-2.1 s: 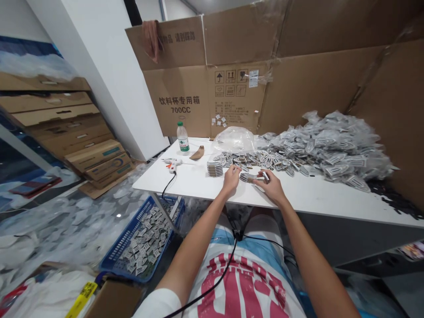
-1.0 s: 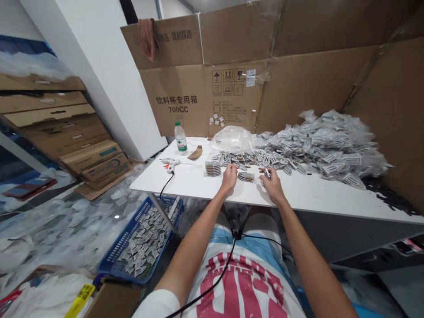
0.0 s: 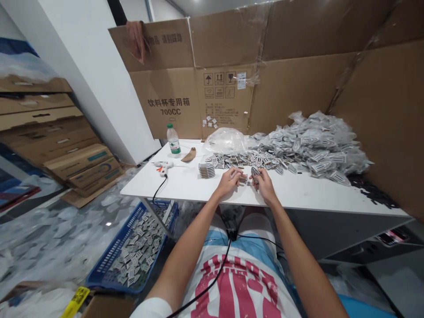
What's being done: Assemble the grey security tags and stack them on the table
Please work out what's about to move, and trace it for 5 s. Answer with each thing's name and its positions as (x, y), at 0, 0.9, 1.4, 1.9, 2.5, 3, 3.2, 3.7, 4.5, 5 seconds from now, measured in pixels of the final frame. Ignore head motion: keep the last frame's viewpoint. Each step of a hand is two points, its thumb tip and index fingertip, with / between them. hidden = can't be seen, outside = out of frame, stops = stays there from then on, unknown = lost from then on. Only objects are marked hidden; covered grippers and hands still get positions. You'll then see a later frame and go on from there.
small clear packet of grey tags: (255, 174) (248, 174) (248, 176) (247, 177) (247, 177) (247, 177) (246, 177) (244, 178) (242, 174) (241, 173)
left hand: (242, 173)/(242, 174) (243, 175)/(243, 178) (246, 178)/(242, 179) (247, 180)/(243, 184) (247, 179)/(238, 184) (247, 180)/(243, 183) (247, 179)/(242, 185) (243, 174)/(240, 180) (238, 169)/(239, 175) (234, 172)/(236, 172)
right hand: (255, 175)/(255, 174) (248, 178)/(248, 175) (248, 178)/(247, 177) (249, 178)/(248, 178) (249, 178)/(248, 178) (249, 179)/(249, 178) (248, 179)/(248, 176) (241, 184)/(244, 181) (247, 177)/(247, 176) (247, 177)/(245, 174)

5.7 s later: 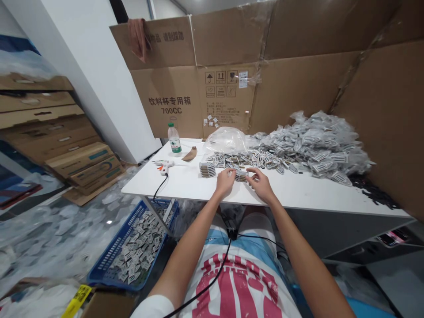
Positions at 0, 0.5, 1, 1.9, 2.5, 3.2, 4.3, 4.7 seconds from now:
small clear packet of grey tags: hidden hidden (285, 169) (257, 178) (256, 179) (259, 178) (259, 183) (253, 181)
right hand: (246, 176)/(247, 171) (275, 170)/(276, 168) (281, 171)/(282, 168) (252, 176)/(250, 171) (252, 178)/(250, 174) (256, 175)/(254, 172) (260, 174)/(255, 174) (256, 179)/(253, 178)

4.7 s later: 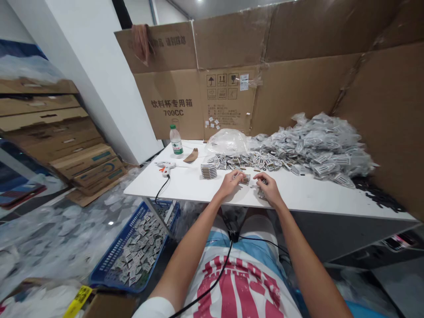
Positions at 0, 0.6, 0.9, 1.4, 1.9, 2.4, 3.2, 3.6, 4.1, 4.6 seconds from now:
small clear packet of grey tags: (255, 183) (247, 179) (245, 177) (243, 174) stops
small clear packet of grey tags: (260, 193) hidden hidden hidden (260, 188) (259, 188) (251, 185) (251, 185) (250, 185) (249, 188)
left hand: (244, 175)/(245, 179) (243, 174)/(244, 179) (240, 172)/(243, 176) (241, 172)/(243, 176) (245, 175)/(246, 179) (250, 181)/(250, 184) (252, 185)/(244, 188) (252, 185)/(242, 189) (252, 185)/(241, 190) (252, 191)/(247, 192)

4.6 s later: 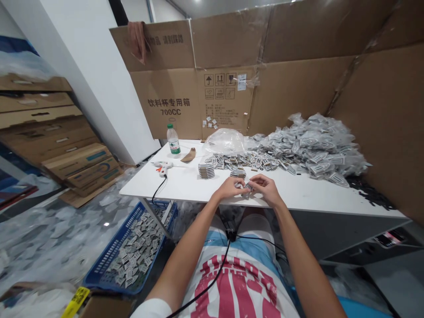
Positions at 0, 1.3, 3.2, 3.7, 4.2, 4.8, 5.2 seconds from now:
small clear packet of grey tags: (246, 188) (242, 182) (241, 181) (240, 181) (239, 178) (238, 175) (236, 170)
left hand: (249, 191)/(244, 192) (243, 178)/(241, 184) (240, 178)/(241, 181) (240, 177)/(242, 179) (240, 175)/(240, 177) (237, 170)/(235, 178) (227, 165)/(230, 173)

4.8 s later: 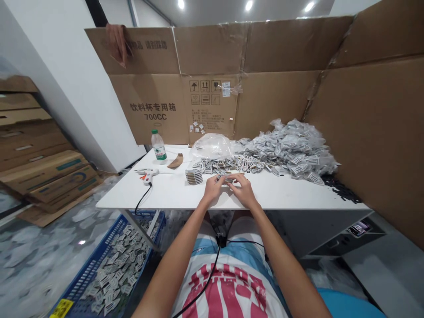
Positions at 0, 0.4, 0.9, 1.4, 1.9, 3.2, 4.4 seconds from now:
left hand: (225, 175)/(223, 183) (215, 171)/(219, 179) (219, 175)/(221, 174) (219, 176)/(221, 175) (220, 176)/(219, 175) stops
right hand: (229, 183)/(226, 179) (231, 176)/(230, 176) (231, 176)/(231, 176) (231, 176)/(229, 174) (230, 176)/(229, 172) (236, 176)/(233, 176) (235, 177)/(233, 176)

